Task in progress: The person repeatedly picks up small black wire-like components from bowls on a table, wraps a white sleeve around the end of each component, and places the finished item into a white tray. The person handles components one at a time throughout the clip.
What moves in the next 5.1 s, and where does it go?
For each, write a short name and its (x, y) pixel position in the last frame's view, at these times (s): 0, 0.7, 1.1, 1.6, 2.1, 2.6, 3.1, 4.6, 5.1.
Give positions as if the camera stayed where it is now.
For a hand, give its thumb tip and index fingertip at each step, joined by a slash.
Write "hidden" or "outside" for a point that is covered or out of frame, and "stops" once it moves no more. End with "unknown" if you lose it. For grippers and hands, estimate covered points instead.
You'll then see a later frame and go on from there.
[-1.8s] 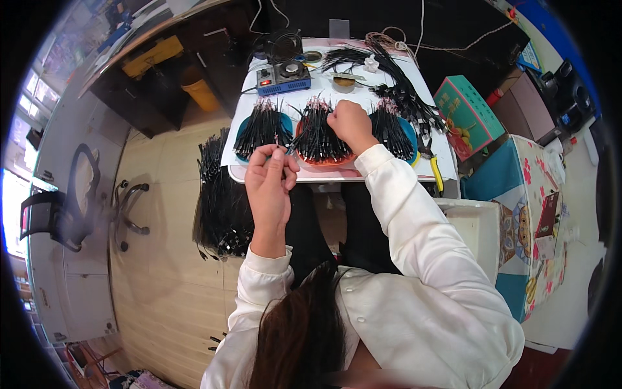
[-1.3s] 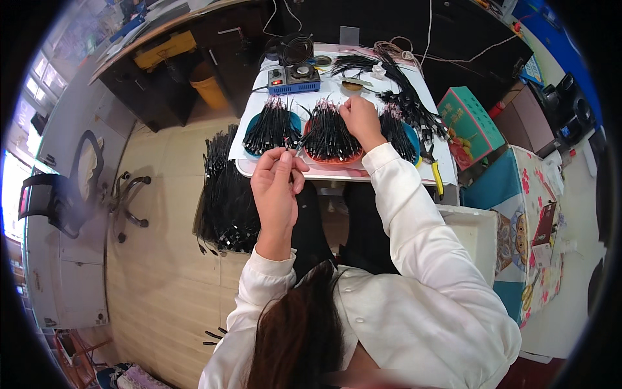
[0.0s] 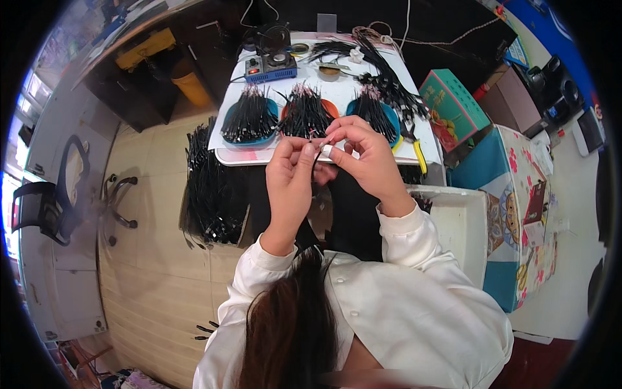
thin black cable with stripped ends: (313, 152) (344, 170) (344, 176) (345, 181) (346, 182) (349, 188) (340, 170) (335, 144) (344, 169)
short black cable: hidden hidden hidden hidden hidden hidden hidden (355, 153) (347, 195)
left hand: (308, 146)/(313, 146) (342, 171)/(342, 171) (345, 177)/(341, 178) (341, 182)/(336, 181) (346, 186)/(346, 180) (345, 192)/(355, 186) (339, 176)/(345, 173) (333, 151)/(338, 141) (343, 172)/(351, 164)
right hand: (331, 150)/(330, 143) (358, 173)/(359, 166) (360, 173)/(360, 162) (362, 170)/(349, 166) (358, 179)/(359, 171) (359, 179)/(352, 175) (382, 132)/(381, 128) (367, 141)/(371, 137) (369, 173)/(371, 165)

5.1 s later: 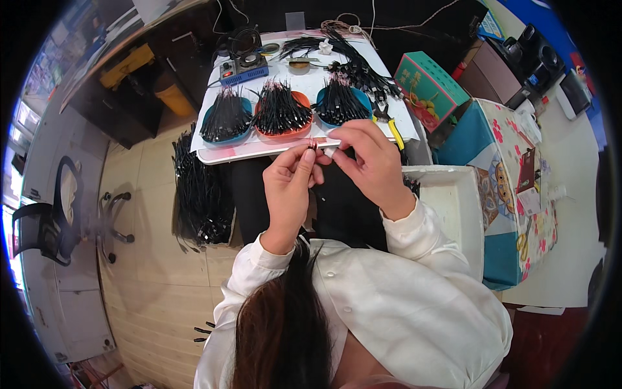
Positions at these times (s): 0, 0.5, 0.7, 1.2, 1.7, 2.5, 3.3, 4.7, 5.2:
thin black cable with stripped ends: (312, 149) (316, 154) (316, 154) (323, 161) (328, 166) (301, 146) (293, 163) (323, 161) (332, 172)
left hand: (311, 151)/(319, 144) (315, 159)/(322, 151) (317, 160)/(323, 154) (319, 164)/(330, 165) (327, 172)/(335, 175) (302, 151)/(312, 154) (291, 166)/(302, 171) (318, 166)/(331, 167) (326, 176)/(337, 182)
right hand: (336, 149)/(335, 140) (335, 151)/(334, 143) (334, 154)/(335, 146) (337, 148)/(332, 150) (335, 155)/(328, 157) (362, 67)/(367, 69) (332, 138)/(324, 132) (335, 159)/(329, 152) (342, 160)/(334, 157)

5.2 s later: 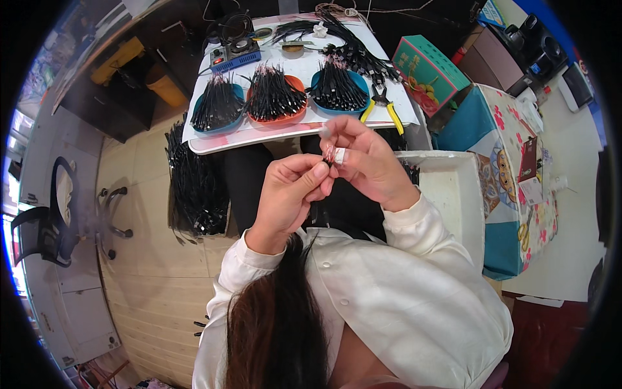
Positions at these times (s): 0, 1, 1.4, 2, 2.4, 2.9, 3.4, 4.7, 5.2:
thin black cable with stripped ends: (328, 159) (328, 170) (329, 176) (327, 183) (328, 183) (327, 180) (325, 183) (321, 199) (327, 201)
left hand: (322, 164)/(333, 170) (324, 173)/(333, 177) (324, 179)/(330, 186) (319, 186)/(326, 195) (322, 191)/(324, 184) (322, 189)/(323, 184) (323, 192)/(324, 188) (316, 203)/(320, 196) (319, 202)/(323, 199)
right hand: (338, 147)/(329, 144) (330, 149)/(321, 153) (333, 161)/(345, 166) (342, 182)/(338, 172) (341, 180)/(341, 177) (344, 181)/(340, 169) (346, 184)/(340, 169) (336, 198)/(331, 184) (339, 194)/(334, 191)

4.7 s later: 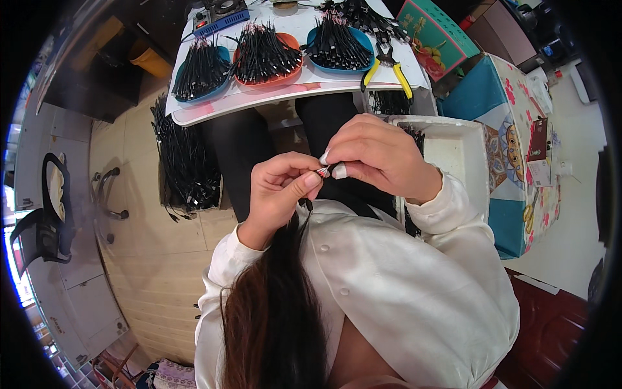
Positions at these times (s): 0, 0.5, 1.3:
right hand: (339, 172)/(334, 156) (342, 167)/(337, 162) (342, 183)/(340, 170)

